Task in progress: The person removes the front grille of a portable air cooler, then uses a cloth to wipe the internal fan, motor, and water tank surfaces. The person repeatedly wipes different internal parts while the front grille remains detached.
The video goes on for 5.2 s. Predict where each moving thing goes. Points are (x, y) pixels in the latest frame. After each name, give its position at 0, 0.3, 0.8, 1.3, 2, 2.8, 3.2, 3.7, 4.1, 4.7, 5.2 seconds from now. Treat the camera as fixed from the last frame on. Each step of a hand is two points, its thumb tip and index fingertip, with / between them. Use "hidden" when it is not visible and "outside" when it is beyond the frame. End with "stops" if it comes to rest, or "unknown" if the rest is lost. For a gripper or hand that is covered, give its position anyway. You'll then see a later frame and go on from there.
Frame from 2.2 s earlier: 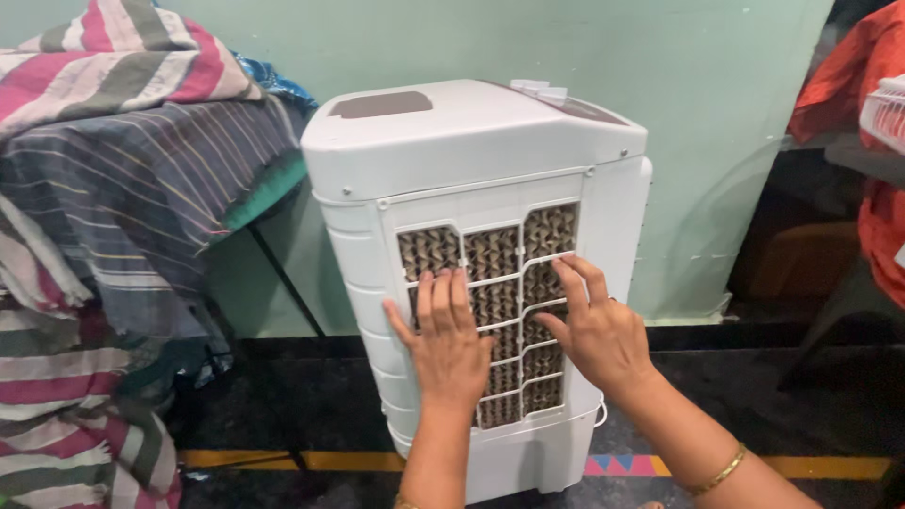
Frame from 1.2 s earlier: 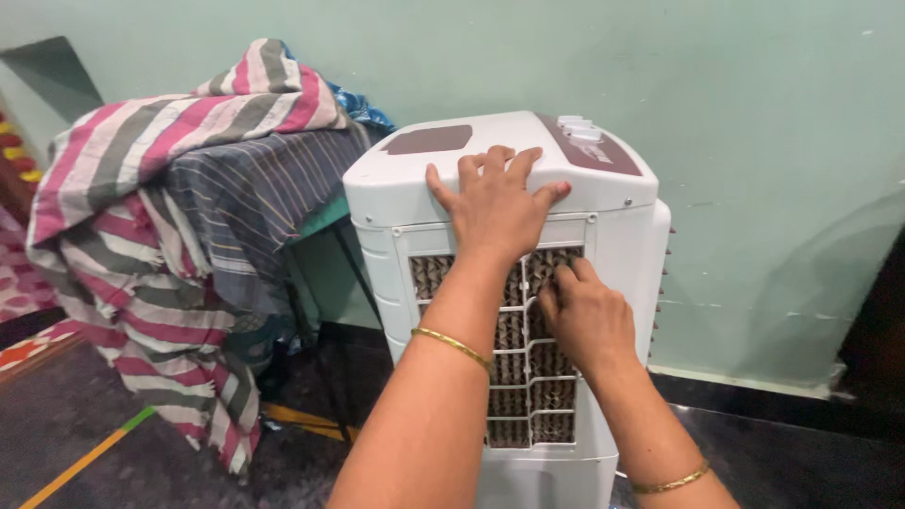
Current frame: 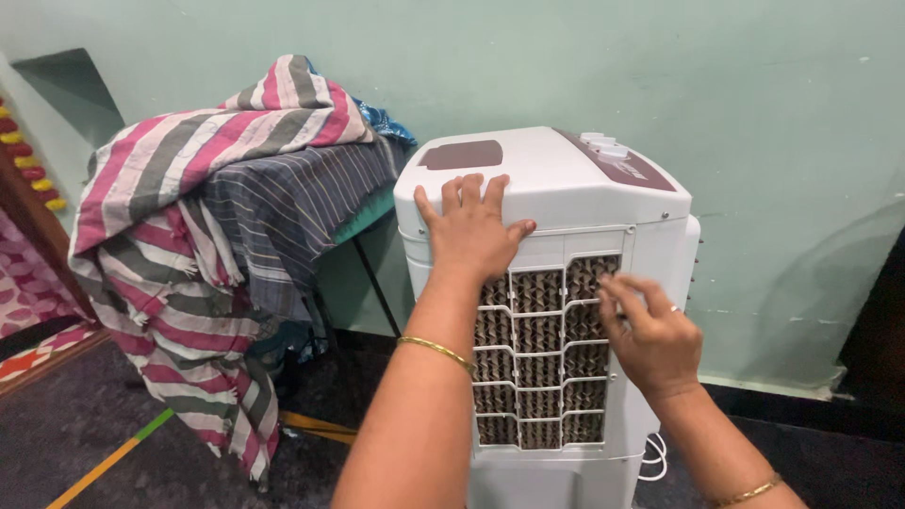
left hand: (529, 224)/(498, 178) (527, 212)/(500, 179) (516, 218)/(495, 182) (518, 226)/(492, 180) (474, 216)/(475, 190) (459, 235)/(463, 189) (452, 216)/(457, 189) (442, 350)/(429, 310) (460, 418)/(432, 356) (463, 435)/(432, 371) (510, 451)/(438, 393)
right hand: (601, 292)/(602, 277) (560, 267)/(551, 218) (524, 228)/(539, 228) (519, 255)/(535, 235) (534, 252)/(550, 243) (556, 240)/(570, 248) (576, 250)/(585, 240) (542, 383)/(531, 388) (519, 426)/(506, 428) (495, 471)/(497, 468) (553, 466)/(585, 456)

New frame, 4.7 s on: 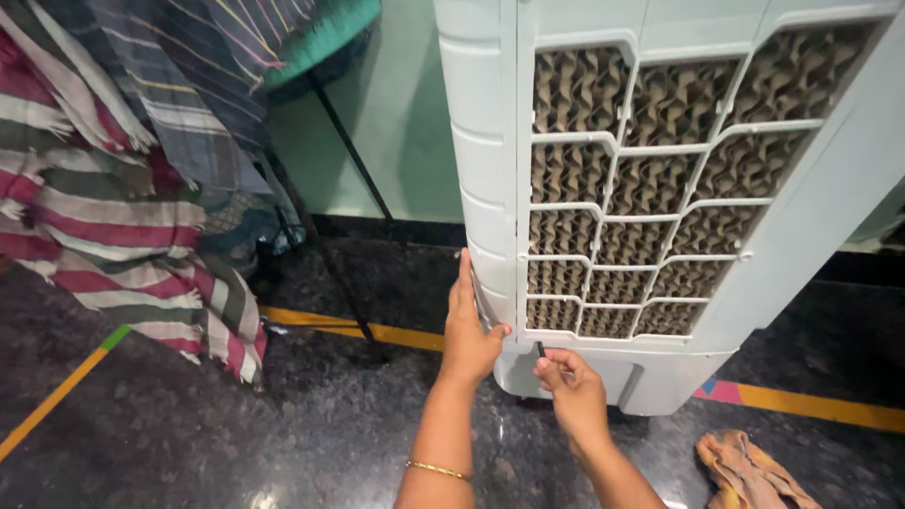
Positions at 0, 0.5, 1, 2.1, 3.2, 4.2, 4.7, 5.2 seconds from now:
left hand: (509, 330)/(460, 251) (576, 344)/(478, 281) (583, 345)/(506, 274) (568, 342)/(466, 265) (563, 318)/(462, 277) (516, 350)/(450, 284) (531, 344)/(440, 269) (532, 322)/(446, 274)
right hand: (542, 364)/(542, 360) (636, 356)/(683, 340) (630, 342)/(689, 308) (624, 341)/(755, 312) (632, 333)/(759, 310) (592, 333)/(594, 324) (553, 336)/(567, 325) (557, 322)/(570, 331)

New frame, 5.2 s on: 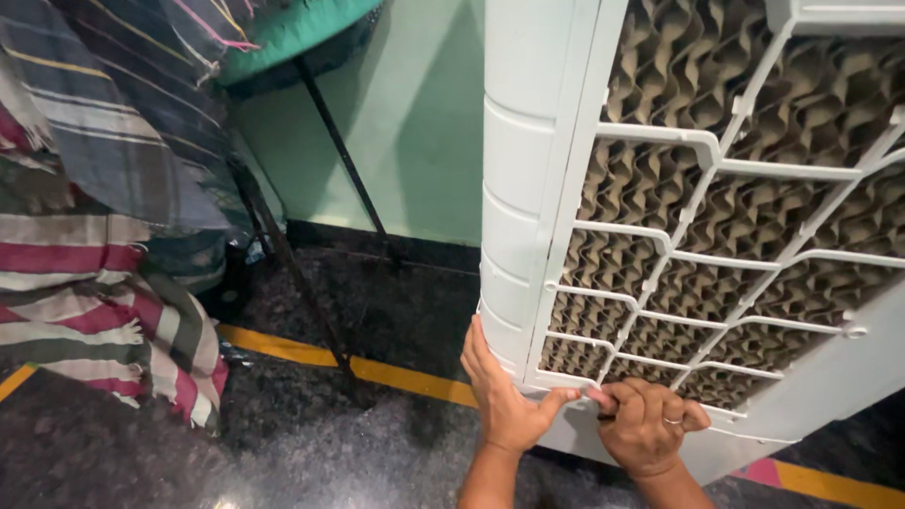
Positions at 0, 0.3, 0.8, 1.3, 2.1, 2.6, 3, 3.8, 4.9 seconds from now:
white portable air cooler: (693, 219) (693, 219) (693, 219) (693, 219) (693, 219) (693, 219) (693, 219) (693, 219) (828, 162)
white grille panel with honeycomb pad: (735, 226) (735, 226) (735, 226) (735, 226) (735, 226) (735, 226) (735, 226) (735, 226) (844, 269)
left hand: (578, 386)/(473, 318) (573, 384)/(471, 334) (520, 418)/(467, 359) (526, 367)/(479, 319) (727, 37)/outside outside outside outside outside
right hand: (599, 381)/(615, 394) (598, 379)/(609, 385) (497, 477)/(501, 457) (506, 446)/(503, 411) (667, 71)/outside outside outside outside outside

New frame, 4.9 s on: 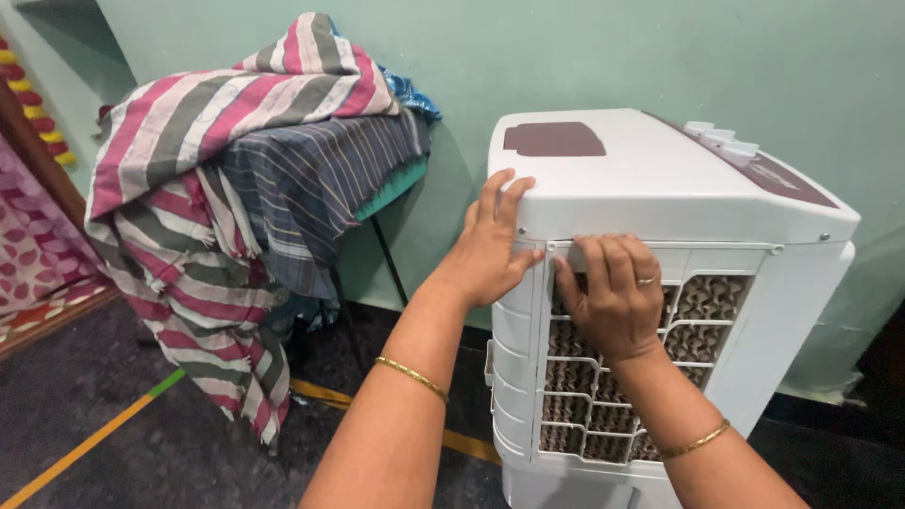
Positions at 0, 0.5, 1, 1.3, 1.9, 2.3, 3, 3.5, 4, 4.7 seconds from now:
white portable air cooler: (651, 304) (665, 301) (656, 308) (628, 312) (639, 313) (641, 312) (644, 307) (654, 310) (653, 304) (642, 312)
white grille panel with honeycomb pad: (629, 361) (638, 365) (638, 362) (618, 361) (623, 362) (630, 360) (618, 349) (606, 350) (602, 346) (592, 351)
left hand: (538, 256)/(529, 181) (562, 225)/(528, 187) (553, 217)/(522, 180) (641, 243)/(643, 184) (731, 219)/(705, 167) (731, 218)/(705, 168) (720, 209)/(690, 160) (732, 218)/(685, 160) (733, 213)/(683, 154) (719, 204)/(663, 168)
right hand: (559, 257)/(580, 238) (548, 261)/(588, 253) (558, 268)/(591, 250) (743, 240)/(744, 230) (687, 267)/(703, 246) (690, 267)/(707, 251) (716, 278)/(756, 260) (706, 311)/(722, 302) (714, 314)/(720, 298) (698, 320)/(707, 325)

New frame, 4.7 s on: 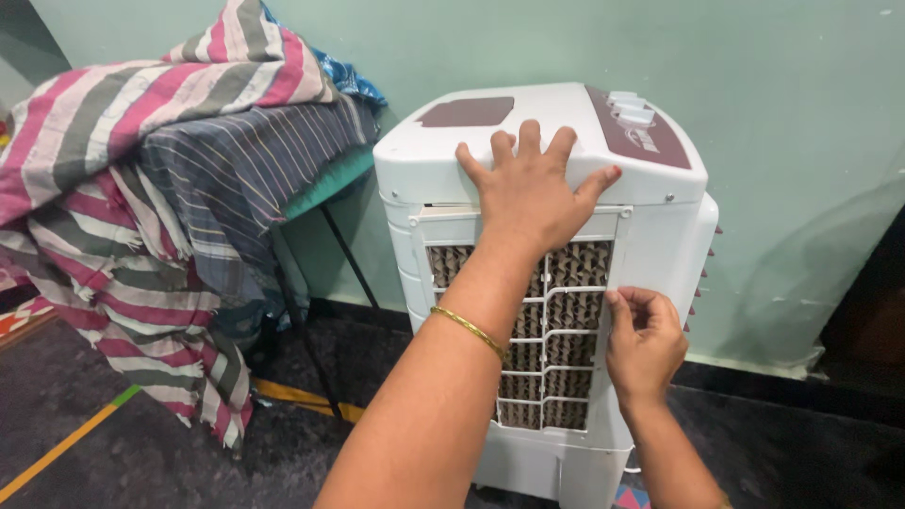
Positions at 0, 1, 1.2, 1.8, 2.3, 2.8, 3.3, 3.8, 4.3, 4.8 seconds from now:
white portable air cooler: (540, 283) (543, 278) (544, 276) (542, 279) (536, 284) (554, 278) stops
left hand: (613, 174)/(567, 139) (626, 253)/(562, 139) (628, 253)/(559, 138) (642, 234)/(596, 210) (641, 226)/(608, 219) (526, 248)/(565, 161) (534, 276)/(544, 120) (507, 263)/(547, 130) (477, 258)/(515, 135) (437, 208)/(459, 140)
right hand: (612, 292)/(623, 297) (625, 263)/(709, 236) (627, 258)/(705, 232) (626, 288)/(691, 260) (610, 291)/(686, 260) (582, 274)/(618, 270) (597, 253)/(613, 269) (599, 254)/(609, 277) (598, 270)/(656, 265) (456, 266)/(468, 207)

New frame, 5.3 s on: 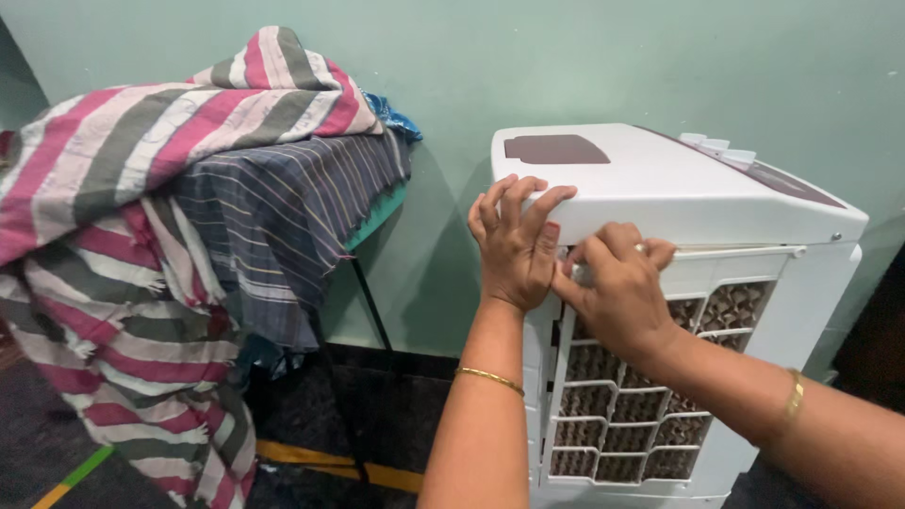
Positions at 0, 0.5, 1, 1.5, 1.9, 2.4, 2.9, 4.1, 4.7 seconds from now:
white portable air cooler: (665, 318) (665, 321) (667, 341) (660, 344) (648, 342) (657, 341) (655, 338) (658, 327) (660, 335)
white grille panel with honeycomb pad: (648, 370) (650, 373) (649, 384) (648, 393) (646, 392) (648, 390) (650, 386) (661, 380) (664, 384)
left hand: (558, 224)/(568, 195) (580, 225)/(575, 198) (581, 226)/(572, 201) (615, 238)/(606, 203) (804, 274)/(763, 266) (769, 277)/(737, 288) (755, 265)/(732, 270) (777, 273)/(742, 281) (769, 276)/(729, 285)
right hand: (552, 276)/(574, 271) (585, 299)/(597, 266) (684, 273)/(704, 270) (760, 227)/(782, 206) (760, 242)/(761, 222) (764, 238)/(769, 220) (756, 242)/(765, 219) (756, 260)/(804, 220) (744, 264)/(786, 227)

